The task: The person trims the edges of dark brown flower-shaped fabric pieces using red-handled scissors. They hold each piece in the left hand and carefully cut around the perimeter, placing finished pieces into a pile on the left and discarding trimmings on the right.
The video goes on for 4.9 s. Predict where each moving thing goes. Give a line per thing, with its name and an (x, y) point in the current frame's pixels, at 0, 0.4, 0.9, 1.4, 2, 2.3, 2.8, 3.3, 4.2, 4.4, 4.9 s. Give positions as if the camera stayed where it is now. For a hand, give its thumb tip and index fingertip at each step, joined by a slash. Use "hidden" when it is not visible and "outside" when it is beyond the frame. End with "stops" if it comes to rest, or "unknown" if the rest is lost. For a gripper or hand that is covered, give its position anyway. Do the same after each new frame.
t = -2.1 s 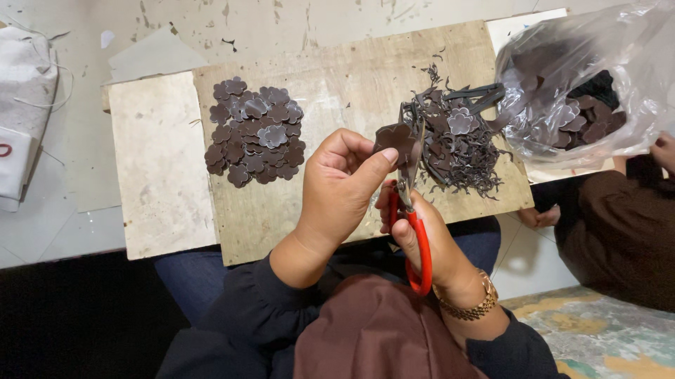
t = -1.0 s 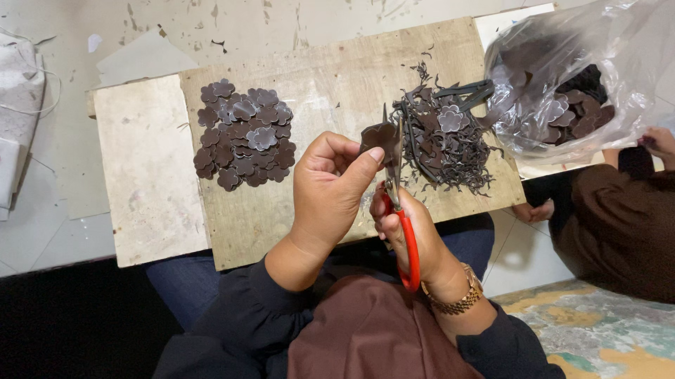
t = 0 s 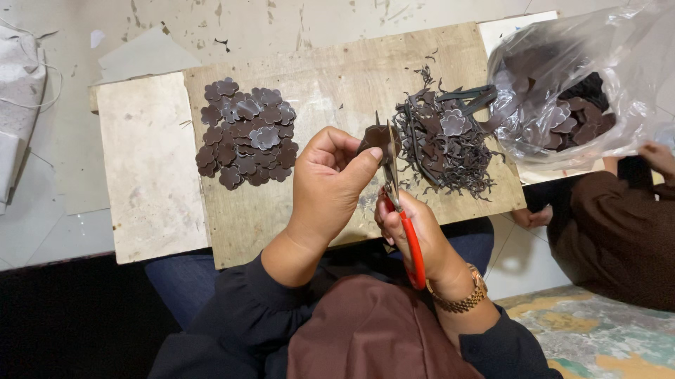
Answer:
dark brown flower-shaped fabric piece: (378, 143) (377, 146) (377, 145) (379, 148) (374, 161) (372, 161) (371, 164) (372, 167) (378, 168) (379, 165) (374, 162)
left hand: (375, 153)/(361, 153) (375, 155)/(362, 156) (376, 156)/(363, 156) (378, 158)/(365, 156) (374, 167)/(367, 158) (375, 170)/(367, 158) (374, 166)/(366, 160) (375, 170)/(367, 162) (377, 167)/(376, 165) (381, 164)/(378, 163) (375, 162)/(374, 162)
right hand: (391, 216)/(383, 221) (392, 220)/(381, 221) (393, 217)/(381, 220) (396, 218)/(381, 218) (400, 235)/(364, 204) (400, 231)/(367, 201) (404, 229)/(367, 200) (404, 231)/(368, 205) (398, 221)/(373, 214) (394, 217)/(374, 211) (396, 217)/(382, 224)

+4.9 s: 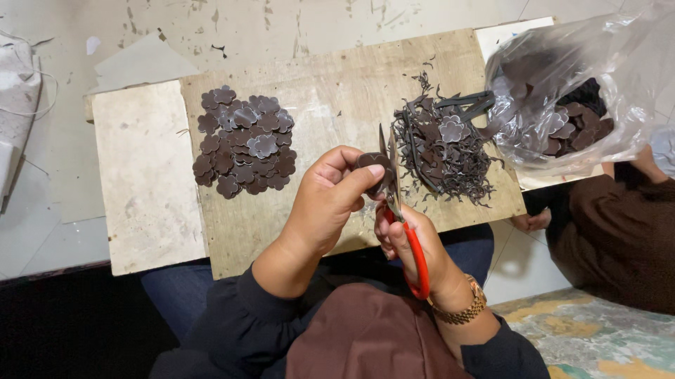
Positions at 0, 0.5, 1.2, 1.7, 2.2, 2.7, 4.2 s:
dark brown flower-shaped fabric piece: (373, 171) (368, 167) (365, 160) (361, 163) (365, 169) stops
left hand: (374, 171)/(373, 171) (370, 167)/(369, 163) (371, 164)/(367, 158) (366, 164)/(367, 164) (372, 171)/(369, 173) (371, 170)/(369, 169) (369, 181)/(357, 156)
right hand: (397, 226)/(382, 233) (395, 224)/(386, 237) (389, 224)/(382, 236) (392, 231)/(379, 236) (394, 230)/(383, 239) (389, 229)/(382, 239) (391, 239)/(385, 241)

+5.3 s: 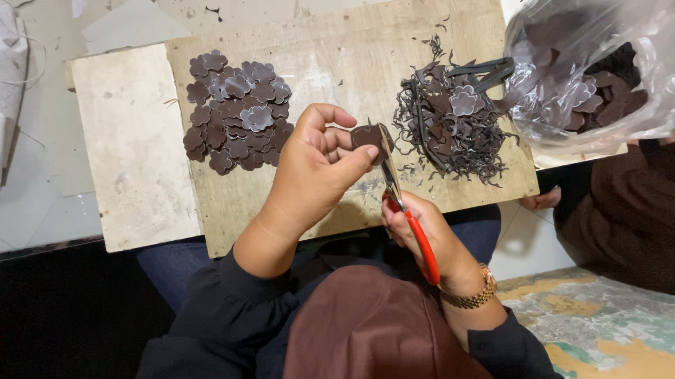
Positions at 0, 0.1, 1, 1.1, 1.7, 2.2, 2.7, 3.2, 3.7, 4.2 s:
dark brown flower-shaped fabric piece: (369, 142) (369, 144) (376, 150) (374, 152) (377, 156) (381, 158) (384, 161) (387, 165) (386, 167) (392, 164)
left hand: (369, 151)/(352, 124) (371, 154)/(354, 125) (378, 159)/(364, 135) (378, 160)/(367, 139) (380, 159)/(376, 153) (381, 158)/(378, 155) (383, 161)/(380, 156) (386, 164)/(387, 161) (384, 166)/(385, 160) (390, 165)/(385, 167)
right hand: (393, 214)/(388, 225) (394, 220)/(384, 222) (393, 225)/(381, 215) (391, 225)/(380, 215) (405, 230)/(370, 202) (412, 228)/(374, 216) (413, 227)/(376, 201) (411, 228)/(373, 200) (416, 228)/(372, 201) (411, 221)/(385, 212)

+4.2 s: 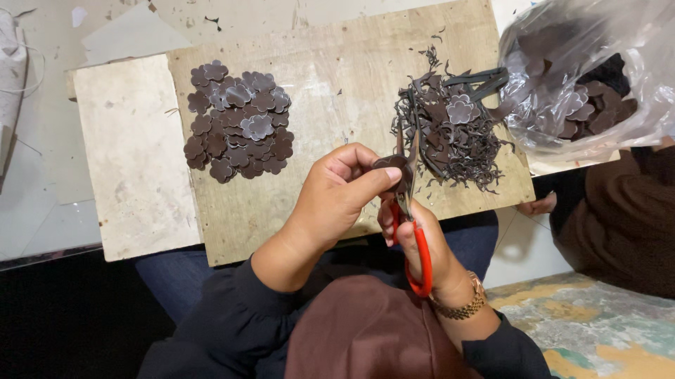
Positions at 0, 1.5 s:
left hand: (389, 172)/(384, 175) (382, 162)/(385, 160)
right hand: (410, 228)/(384, 219) (397, 218)/(383, 226)

